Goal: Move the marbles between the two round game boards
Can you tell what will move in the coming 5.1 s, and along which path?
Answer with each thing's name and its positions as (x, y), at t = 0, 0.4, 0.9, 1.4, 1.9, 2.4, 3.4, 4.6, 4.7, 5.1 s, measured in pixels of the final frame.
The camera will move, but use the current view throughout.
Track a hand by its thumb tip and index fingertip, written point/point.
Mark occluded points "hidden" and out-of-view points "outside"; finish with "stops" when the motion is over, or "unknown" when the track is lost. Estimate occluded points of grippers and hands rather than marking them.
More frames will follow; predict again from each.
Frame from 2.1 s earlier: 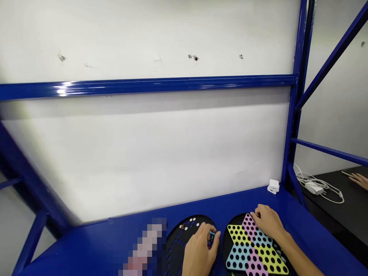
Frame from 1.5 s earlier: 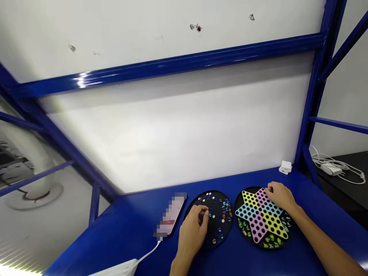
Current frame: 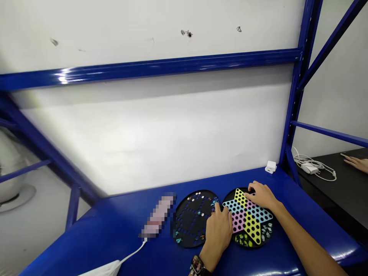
handful of yellow-green marbles: (243, 240) (243, 240) (243, 240) (243, 240) (243, 240) (237, 240) hidden (213, 210) hidden hidden
left hand: (228, 213)/(228, 216) (226, 213)/(226, 224) (220, 208)/(222, 215) (212, 207)/(212, 210) (216, 206)/(216, 206) (230, 232)/(228, 230) (229, 209)/(229, 213) (217, 206)/(217, 206) (223, 208)/(224, 207) (209, 205)/(209, 205)
right hand: (246, 192)/(251, 194) (246, 192)/(251, 194) (246, 192)/(253, 195) (245, 192)/(253, 195) (245, 192)/(252, 195) (254, 187)/(260, 193) (245, 192)/(253, 198) stops

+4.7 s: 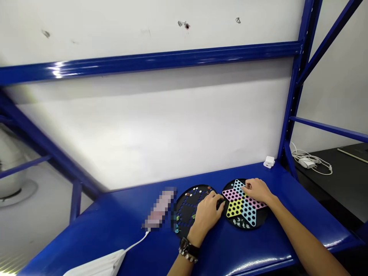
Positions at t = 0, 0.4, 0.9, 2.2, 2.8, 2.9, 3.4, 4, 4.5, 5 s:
left hand: (222, 202)/(223, 200) (209, 199)/(209, 198) (231, 218)/(230, 215) (228, 207)/(224, 206) (228, 204)/(226, 205) (228, 205)/(227, 207) (226, 200)/(223, 209) (214, 208)/(214, 204) (219, 211)/(222, 207) (225, 236)/(224, 244)
right hand: (243, 187)/(250, 192) (244, 188)/(249, 191) (246, 185)/(251, 186) (245, 186)/(254, 187) (246, 185)/(254, 187) (246, 185)/(254, 187) (246, 185)/(254, 187) (245, 184)/(253, 187) (252, 179)/(255, 183) (243, 227)/(245, 230)

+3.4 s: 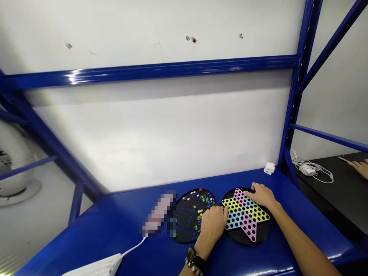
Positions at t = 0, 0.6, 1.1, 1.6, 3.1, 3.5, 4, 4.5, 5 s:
round Chinese checkers board with colorful star: (246, 215) (246, 215) (245, 208) (239, 206) stops
left hand: (225, 206)/(223, 215) (213, 214)/(214, 209) (218, 218)/(221, 213) (224, 243)/(222, 252) (208, 212)/(209, 210) (207, 213)/(209, 211) (210, 210)/(212, 207) (210, 202)/(216, 201) (206, 213)/(208, 211)
right hand: (246, 191)/(254, 193) (245, 190)/(253, 193) (252, 185)/(255, 189) (242, 235)/(244, 238) (235, 249)/(239, 254) stops

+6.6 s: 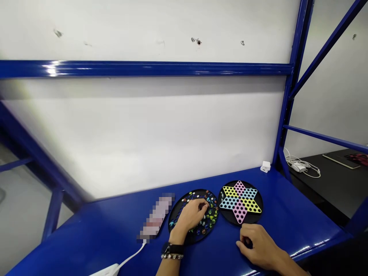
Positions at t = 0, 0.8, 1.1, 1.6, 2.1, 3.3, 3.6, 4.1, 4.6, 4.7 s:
left hand: (206, 205)/(209, 207) (206, 218)/(208, 215) (211, 200)/(212, 196) (213, 197)/(216, 196) (202, 205)/(202, 211) unknown
right hand: (240, 243)/(245, 247) (240, 242)/(244, 247) (240, 242)/(245, 248) (240, 243)/(245, 249) (241, 205)/(239, 206) (242, 197)/(245, 198) (244, 201)/(244, 200) (227, 193)/(224, 198) (235, 191)/(233, 185) (235, 193)/(233, 186)

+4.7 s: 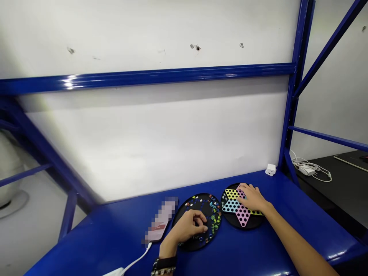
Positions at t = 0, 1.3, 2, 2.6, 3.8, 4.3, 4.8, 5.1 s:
round Chinese checkers board with colorful star: (243, 205) (245, 212) stops
left hand: (208, 231)/(206, 226) (209, 197)/(212, 196) (217, 204)/(218, 200) (220, 196)/(220, 195) (212, 191)/(215, 190) unknown
right hand: (238, 197)/(237, 190) (237, 194)/(242, 196) (238, 194)/(242, 196) (232, 192)/(234, 194) (236, 189)/(234, 189) (235, 194)/(235, 191) (236, 195)/(235, 192) (235, 195)/(235, 194)

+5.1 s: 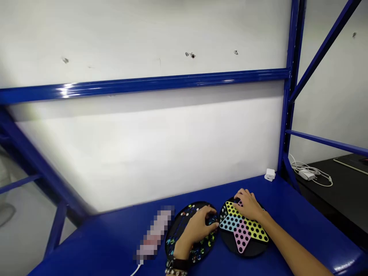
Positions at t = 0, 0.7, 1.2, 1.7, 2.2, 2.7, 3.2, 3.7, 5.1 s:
left hand: (216, 222)/(217, 212) (213, 219)/(217, 210) (215, 219)/(217, 216) (222, 211)/(224, 210) (221, 211)/(221, 206) (246, 232)/(247, 222) (237, 198)/(240, 197) (209, 208)/(213, 206) (200, 244)/(207, 240)
right hand: (235, 202)/(235, 200) (234, 200)/(235, 201) (232, 196)/(231, 204) (222, 208)/(223, 216) (233, 199)/(235, 204) (237, 196)/(235, 198) (242, 188)/(239, 190) (237, 198)/(237, 199) (244, 183)/(242, 192)

